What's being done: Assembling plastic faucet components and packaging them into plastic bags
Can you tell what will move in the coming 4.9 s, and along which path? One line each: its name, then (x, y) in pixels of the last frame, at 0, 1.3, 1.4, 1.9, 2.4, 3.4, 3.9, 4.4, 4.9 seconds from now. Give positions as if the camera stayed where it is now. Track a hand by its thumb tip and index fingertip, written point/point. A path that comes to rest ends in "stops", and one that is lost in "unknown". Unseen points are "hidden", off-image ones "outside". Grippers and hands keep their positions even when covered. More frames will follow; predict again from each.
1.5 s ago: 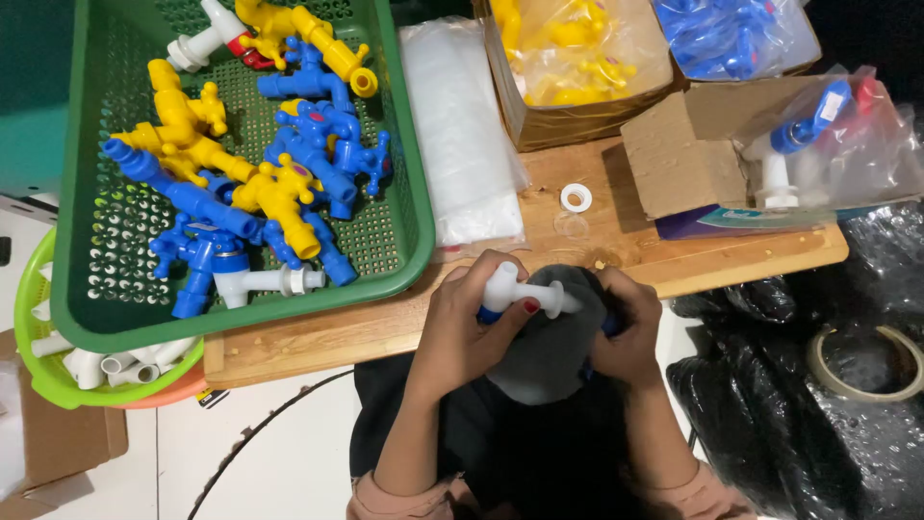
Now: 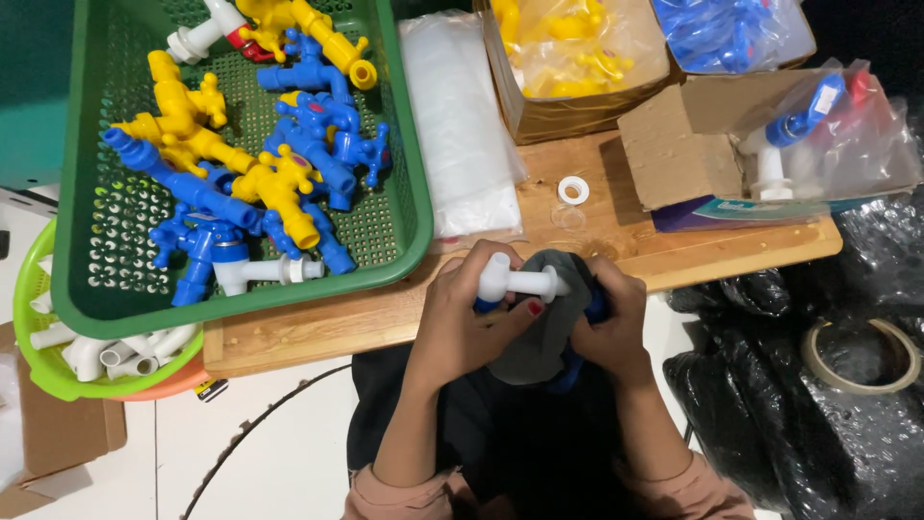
white faucet with blue handle: (508, 282) (511, 272) (516, 278) (534, 284) (517, 281) (522, 292) (526, 282) (536, 298) (531, 281)
blue and gray cloth: (541, 329) (539, 317) (548, 319) (566, 321) (566, 314) (540, 331) (560, 323) (563, 327) (555, 329)
left hand: (544, 305)/(517, 267) (516, 280)/(521, 261) (521, 293)/(528, 266) (555, 306)/(524, 232) (525, 276)/(501, 245) (539, 313)/(535, 262) (538, 306)/(532, 269) (557, 317)/(562, 278) (541, 291)/(537, 266)
right hand: (565, 290)/(580, 296) (562, 278)/(560, 274) (565, 285)/(569, 269) (573, 286)/(597, 285) (566, 299)/(589, 279) (555, 290)/(554, 285) (551, 297)/(571, 286) (563, 294)/(574, 286) (558, 294)/(577, 294)

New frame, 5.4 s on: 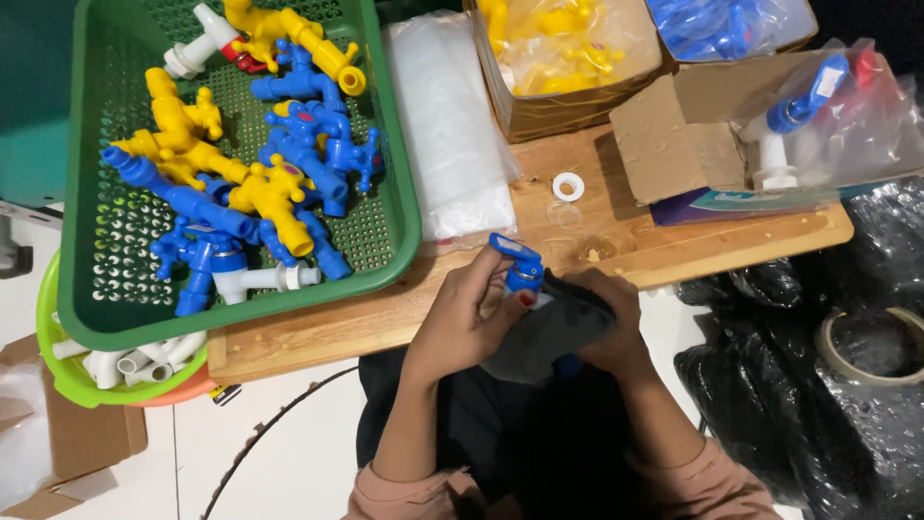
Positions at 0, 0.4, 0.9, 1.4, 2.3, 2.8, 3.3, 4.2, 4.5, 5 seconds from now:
white faucet with blue handle: (524, 280) (529, 291) (531, 281) (541, 294) (523, 285) (518, 283) (539, 286) (552, 291) (558, 284) (546, 286)
blue and gray cloth: (553, 328) (558, 340) (557, 338) (596, 321) (597, 300) (591, 297) (588, 304) (572, 306) (574, 304) (562, 309)
left hand: (533, 298)/(532, 270) (549, 317)/(540, 273) (543, 293)/(537, 290) (553, 317)/(541, 274) (540, 307)/(511, 266) (533, 297)/(508, 263) (531, 305)/(541, 281) (561, 310)/(561, 277) (554, 308)/(555, 276) (550, 299)/(554, 277)
right hand: (554, 325)/(562, 287) (561, 287)/(567, 288) (563, 304)/(574, 290) (572, 304)/(580, 290) (584, 300)/(590, 279) (567, 294)/(575, 262) (562, 295)/(571, 256) (564, 276)/(578, 253) (571, 282)/(583, 258) (564, 271)/(580, 234)

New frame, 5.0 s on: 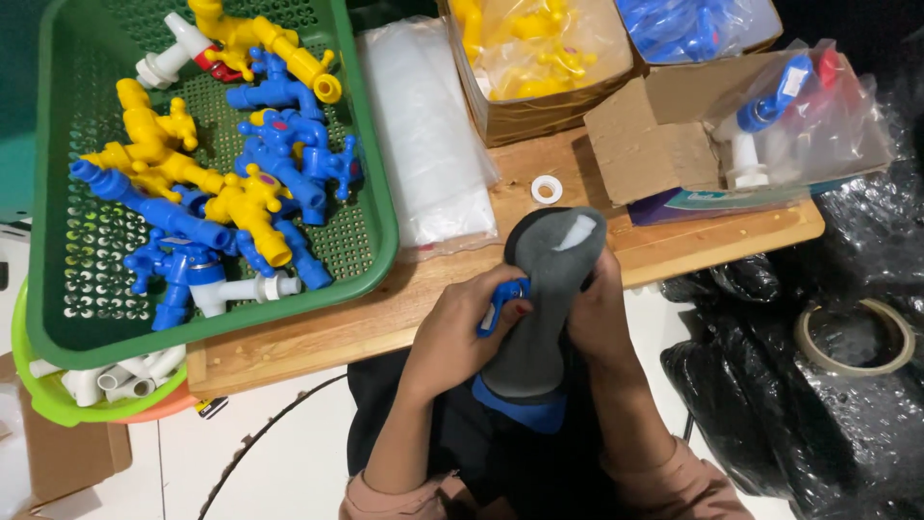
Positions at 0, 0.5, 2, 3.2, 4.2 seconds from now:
white faucet with blue handle: (523, 289) (523, 288) (530, 301) (515, 267) (500, 270)
blue and gray cloth: (541, 311) (539, 307) (545, 318) (525, 342) (561, 319)
left hand: (527, 302)/(531, 279) (527, 306)/(526, 280) (519, 299)/(522, 287) (501, 294)/(501, 302) (483, 284)/(502, 277)
right hand: (543, 272)/(557, 235) (544, 272)/(559, 239) (548, 304)/(567, 235) (553, 267)/(580, 239) (587, 257)/(618, 212)

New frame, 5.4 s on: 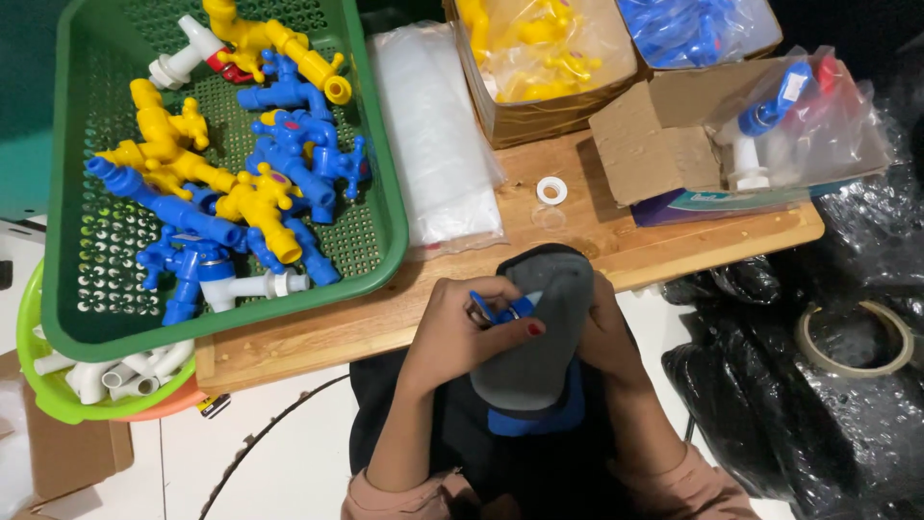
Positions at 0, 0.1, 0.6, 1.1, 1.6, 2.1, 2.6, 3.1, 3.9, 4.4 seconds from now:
white faucet with blue handle: (520, 306) (520, 302) (514, 296) (512, 291) (512, 308) (498, 316) (498, 292) (520, 311) (524, 292) (522, 292)
blue and gray cloth: (539, 337) (540, 333) (531, 333) (543, 317) (564, 317) (589, 315) (578, 305) (549, 327) (552, 314) (550, 312)
left hand: (542, 328)/(522, 313) (537, 316)/(525, 311) (527, 302)/(517, 306) (504, 278)/(510, 299) (533, 343)/(512, 305) (535, 334)/(516, 278) (515, 317)/(512, 275) (514, 330)/(525, 289) (521, 317)/(528, 283) (521, 315)/(525, 285)
right hand: (546, 326)/(541, 273) (545, 328)/(547, 270) (559, 304)/(566, 319) (560, 302)/(567, 305) (569, 306)/(575, 297) (572, 305)/(579, 286) (552, 300)/(562, 258) (541, 328)/(544, 283) (532, 319)/(537, 267) (533, 327)/(541, 284)

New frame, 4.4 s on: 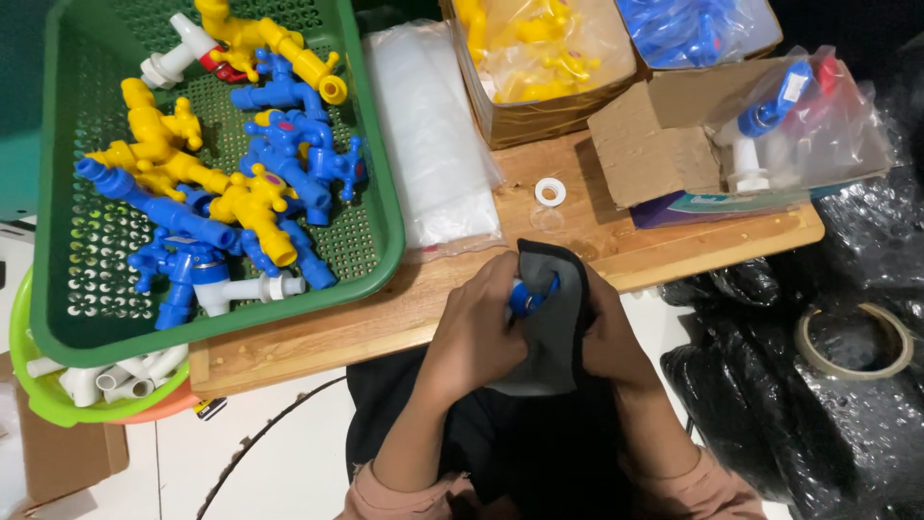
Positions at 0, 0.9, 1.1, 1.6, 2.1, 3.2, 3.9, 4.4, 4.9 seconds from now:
blue and gray cloth: (549, 319) (571, 328) (573, 318) (573, 326) (591, 329) (566, 332) (572, 334) (579, 331) (571, 313)
right hand: (531, 335)/(539, 291) (526, 298)/(539, 279) (525, 295)/(538, 277) (530, 319)/(545, 298) (547, 297)/(548, 280) (544, 318)/(562, 307) (515, 317)/(536, 305) (523, 303)/(542, 293) (535, 292)/(550, 284)

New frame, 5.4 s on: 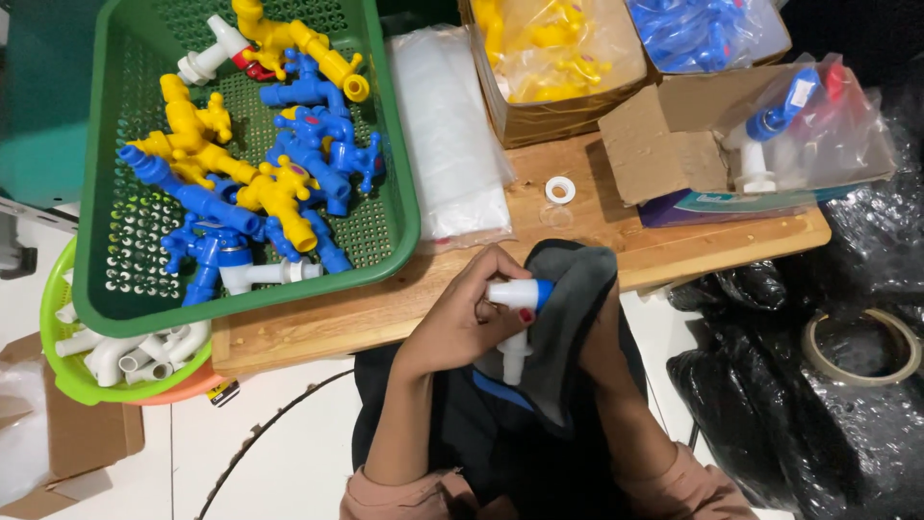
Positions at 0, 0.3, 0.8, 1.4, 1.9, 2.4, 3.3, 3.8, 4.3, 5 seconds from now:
white faucet with blue handle: (520, 303) (516, 307) (424, 461) outside (485, 346) (486, 268) (491, 280) (493, 281) (495, 284) (503, 294)
blue and gray cloth: (559, 332) (558, 328) (561, 387) (311, 269) stops
clear ring washer: (556, 217) (556, 217) (556, 217) (556, 217) (557, 221) (557, 215) (560, 250) (546, 263) (546, 269) (540, 289)
left hand: (527, 317)/(526, 284) (525, 315)/(527, 285) (407, 459)/(436, 434) outside/(376, 481) (493, 359)/(491, 329) (510, 272)/(491, 265) (509, 286)/(494, 274) (513, 289)/(498, 276) (512, 292)/(496, 281) (526, 303)/(508, 291)
right hand: (561, 280)/(559, 286) (548, 303)/(546, 295) (582, 377)/(552, 315) (253, 219)/(265, 123) (555, 241)/(549, 228) (554, 229)/(555, 225) (563, 263)/(571, 220) (548, 278)/(542, 252) (549, 286)/(548, 255) (541, 305)/(539, 275)

